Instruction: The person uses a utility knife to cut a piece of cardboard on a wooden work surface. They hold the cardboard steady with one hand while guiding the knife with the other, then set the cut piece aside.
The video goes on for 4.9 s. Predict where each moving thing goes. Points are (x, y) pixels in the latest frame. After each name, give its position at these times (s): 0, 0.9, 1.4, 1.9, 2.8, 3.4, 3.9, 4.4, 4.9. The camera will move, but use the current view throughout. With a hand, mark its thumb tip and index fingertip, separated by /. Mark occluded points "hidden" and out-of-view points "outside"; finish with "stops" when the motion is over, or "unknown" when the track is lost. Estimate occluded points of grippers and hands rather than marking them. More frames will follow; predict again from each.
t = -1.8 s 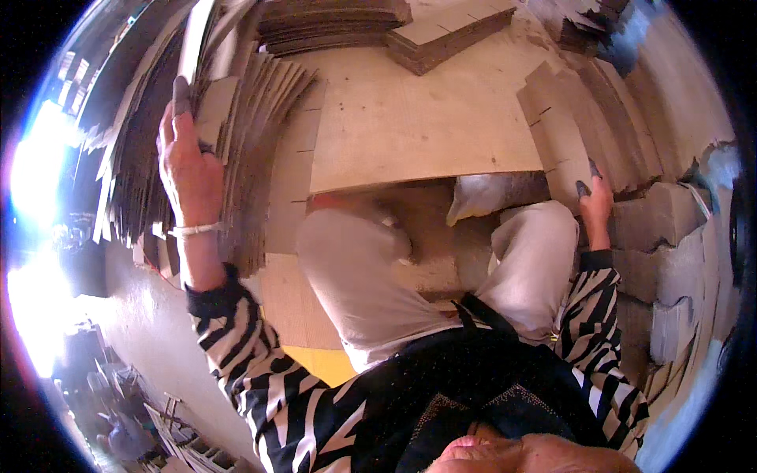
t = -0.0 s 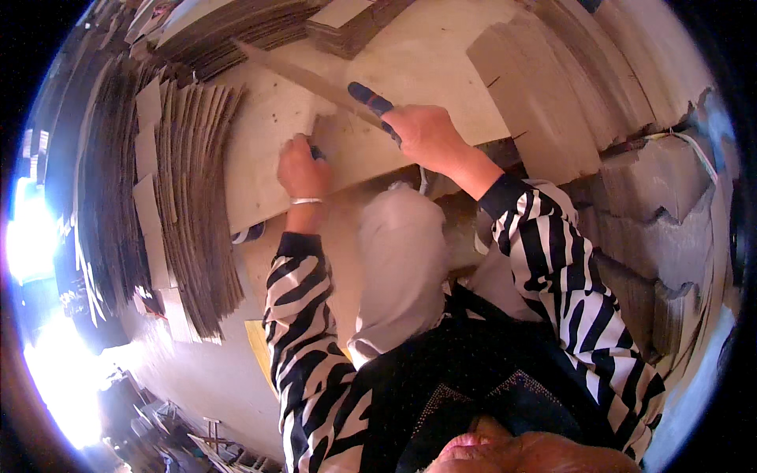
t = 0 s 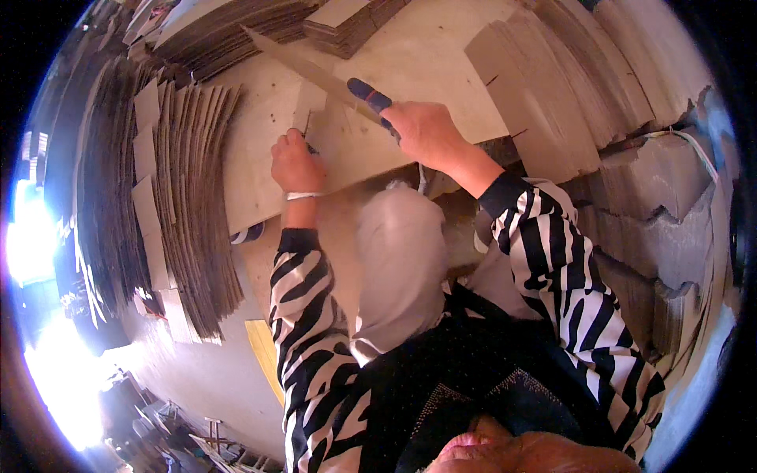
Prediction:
short slotted cardboard strip: (317, 77) (294, 107) (368, 77) (321, 109) (356, 111) (371, 105) stops
long slotted cardboard strip: (309, 124) (333, 159) (386, 140) (361, 165) (385, 153) (401, 176) (388, 188) (382, 184) (378, 172)
long slotted cardboard strip: hidden (314, 151) (337, 119) (300, 145) (327, 159) (321, 161) (321, 159) stops
left hand: (308, 158)/(304, 150) (307, 151)/(314, 149) (336, 162)/(328, 145) (297, 140)/(293, 141) (310, 135)/(313, 131) (207, 144)/(214, 137) (223, 172)/(230, 166) (191, 169)/(198, 161) (212, 237)/(221, 231)
right hand: (392, 131)/(381, 122) (382, 140)/(366, 130) (420, 120)/(406, 107) (396, 135)/(381, 125) (414, 125)/(404, 117) (446, 135)/(426, 116) (439, 132)/(421, 118) (439, 133)/(418, 116) (434, 128)/(415, 113)

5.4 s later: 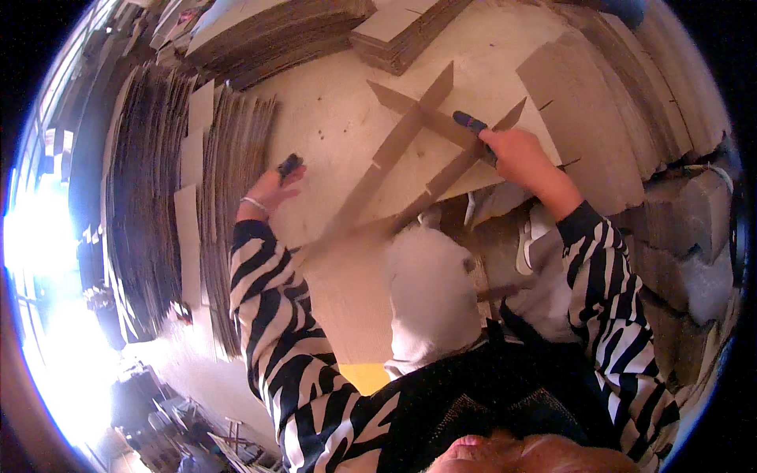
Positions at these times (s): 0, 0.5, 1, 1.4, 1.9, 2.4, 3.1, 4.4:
short slotted cardboard strip: (435, 121) (435, 115) (461, 106) (480, 103) (481, 100) (484, 104) (475, 129) (460, 118)
long slotted cardboard strip: (433, 189) (434, 179) (453, 171) (481, 160) (487, 157) (496, 160) (463, 196) (454, 190)
long slotted cardboard strip: (381, 163) (386, 170) (399, 158) (410, 150) (413, 150) (420, 144) (390, 174) (393, 165)
bundle of slotted cardboard strips: (400, 21) (400, 21) (400, 21) (400, 21) (403, 17) (412, 12) (324, 174) (290, 174)
left hand: (281, 168)/(289, 167) (261, 197)/(264, 186) (288, 150)/(296, 146) (327, 67)/(328, 72) (347, 47)/(339, 47) (374, 59)/(376, 53) (291, 289)/(286, 276) (325, 212)/(305, 189)
right hand: (498, 153)/(482, 139) (519, 158)/(501, 138) (523, 150)/(510, 134) (525, 168)/(514, 152) (518, 179)/(512, 162) (517, 182)/(504, 162) (506, 160)/(497, 149) (505, 147)/(488, 131)

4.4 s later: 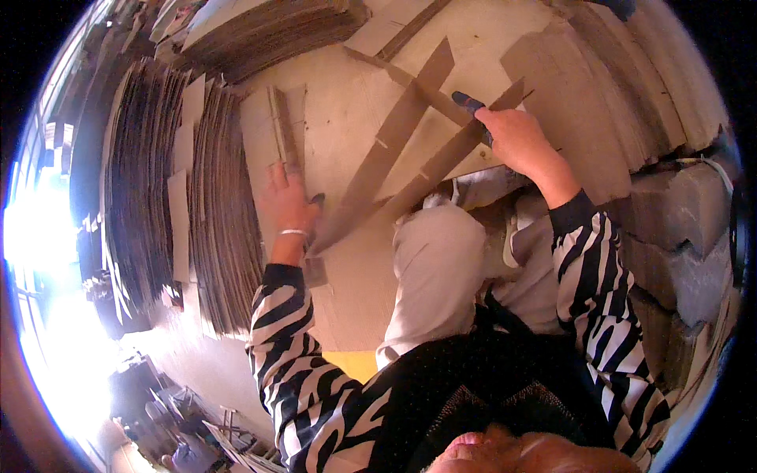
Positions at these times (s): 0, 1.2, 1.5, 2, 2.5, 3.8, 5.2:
short slotted cardboard strip: (440, 103) (372, 121) (384, 117) (416, 94) (473, 104) stops
long slotted cardboard strip: (428, 175) (414, 201) (425, 192) (438, 171) (446, 178) (446, 178) (442, 170)
long slotted cardboard strip: (382, 151) (357, 158) (365, 158) (370, 155) (386, 145) (366, 155) (373, 147)
bundle of slotted cardboard strips: (278, 160) (292, 160) (300, 158) (280, 141) (284, 189) stops
short slotted cardboard strip: hidden (551, 112) (551, 112) (551, 112) (551, 112) (387, 157) (383, 169)
left hand: (315, 198)/(296, 175) (309, 146)/(306, 136) (314, 141)/(319, 133) (282, 136)/(279, 136) (315, 164)/(303, 149) (325, 192)/(328, 176) (390, 218)/(390, 210)
right hand: (496, 136)/(479, 118) (457, 142)/(441, 131) (464, 140)/(446, 129) (480, 121)/(467, 109) (520, 131)/(519, 102) (446, 215)/(445, 197) (460, 219)/(445, 207)

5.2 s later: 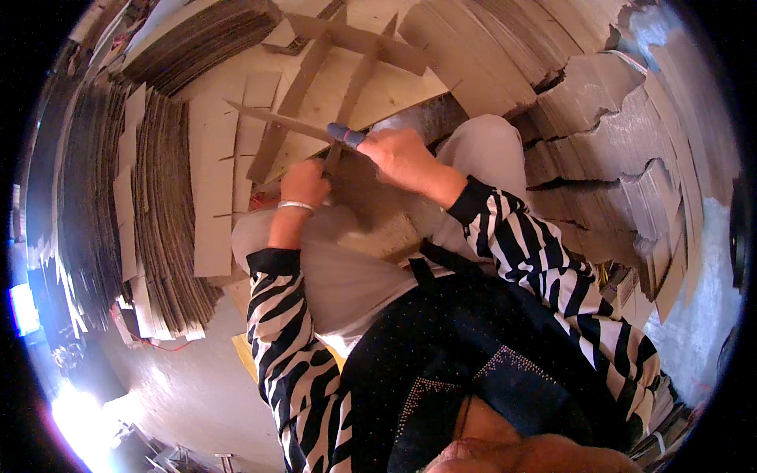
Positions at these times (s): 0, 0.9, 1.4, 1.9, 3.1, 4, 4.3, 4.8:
short slotted cardboard strip: (357, 41) (357, 41) (357, 41) hidden (344, 65) hidden hidden hidden
long slotted cardboard strip: (290, 104) (301, 82) (299, 93) (299, 97) (300, 98) hidden hidden hidden
short slotted cardboard strip: (302, 128) (314, 143) (317, 149) (318, 154) (316, 152) hidden hidden hidden
assembled cardboard divider: hidden hidden hidden hidden hidden (370, 93) (279, 29) (115, 152)
short slotted cardboard strip: (464, 65) (464, 65) (384, 5) (353, 34) (370, 42) (345, 48) (372, 33) (345, 43)
left hand: (316, 178)/(316, 172) (274, 128)/(266, 107) (278, 127)/(273, 124) (280, 128)/(276, 122) (281, 127)/(276, 122) (374, 130)/(355, 100) (252, 117)/(253, 99) (132, 233)/(118, 210)
right hand: (378, 157)/(361, 146) (464, 95)/(465, 71) (443, 35)/(448, 31) (402, 50)/(400, 32) (402, 94)/(393, 85) (389, 50)/(382, 42) (429, 25)/(416, 24) (400, 49)/(394, 46)

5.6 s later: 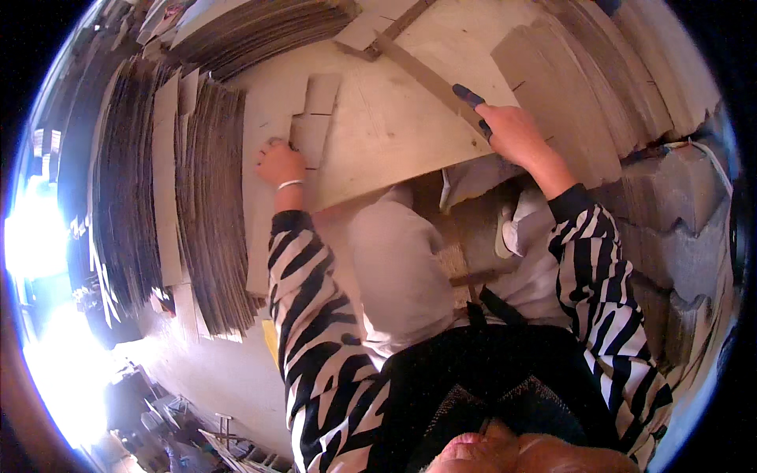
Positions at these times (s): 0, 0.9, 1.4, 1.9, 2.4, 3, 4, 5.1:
short slotted cardboard strip: (432, 80) (404, 84) (444, 85) (431, 80) (380, 112) (402, 119) (435, 97) (447, 88)
long slotted cardboard strip: (313, 130) (400, 128) (450, 161) (443, 170) (421, 189) (424, 184) (442, 162) (434, 142)
long slotted cardboard strip: hidden (362, 118) (348, 136) (338, 145) (344, 147) (356, 147) (387, 154) (390, 140)
left hand: (287, 153)/(276, 147) (379, 145)/(386, 137) (367, 159)/(358, 138) (367, 179)/(345, 163) (339, 168)/(334, 156) (336, 153)/(338, 140) (362, 189)/(345, 166) (327, 233)/(317, 212)
right hand: (493, 129)/(484, 115) (465, 128)/(454, 120) (485, 131)/(474, 110) (489, 123)/(478, 105) (458, 140)/(440, 133) (463, 137)/(440, 126) (490, 119)/(475, 102) (574, 149)/(583, 124)

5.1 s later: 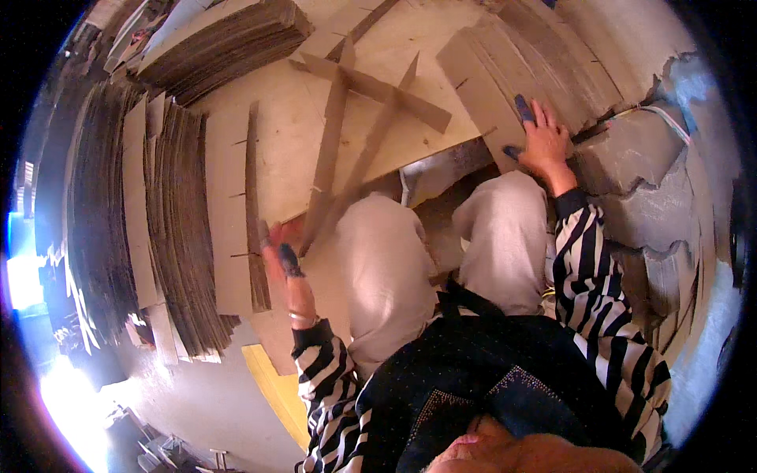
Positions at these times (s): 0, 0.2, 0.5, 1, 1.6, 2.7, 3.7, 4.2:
long slotted cardboard strip: (328, 148) (328, 148) (294, 171) (311, 133) (298, 125) (299, 141) (312, 125) (318, 116)
short slotted cardboard strip: (485, 95) (505, 92) (338, 123) (320, 190) (284, 199) (312, 190) (335, 179) (343, 175)
short slotted cardboard strip: hidden hidden (509, 126) (509, 126) (509, 126) (509, 126) (509, 126) (510, 103)
left hand: (283, 245)/(272, 226) (304, 207)/(300, 190) (269, 219)/(265, 209) (279, 183)/(277, 177) (272, 184)/(263, 177) (325, 206)/(326, 195) (284, 183)/(279, 176) (298, 156)/(286, 143)
right hand: (522, 134)/(527, 107) (540, 125)/(541, 105) (416, 145)/(417, 131) (379, 166)/(366, 146) (349, 167)/(332, 157) (380, 190)/(356, 181) (381, 193)/(370, 186) (539, 136)/(539, 117)

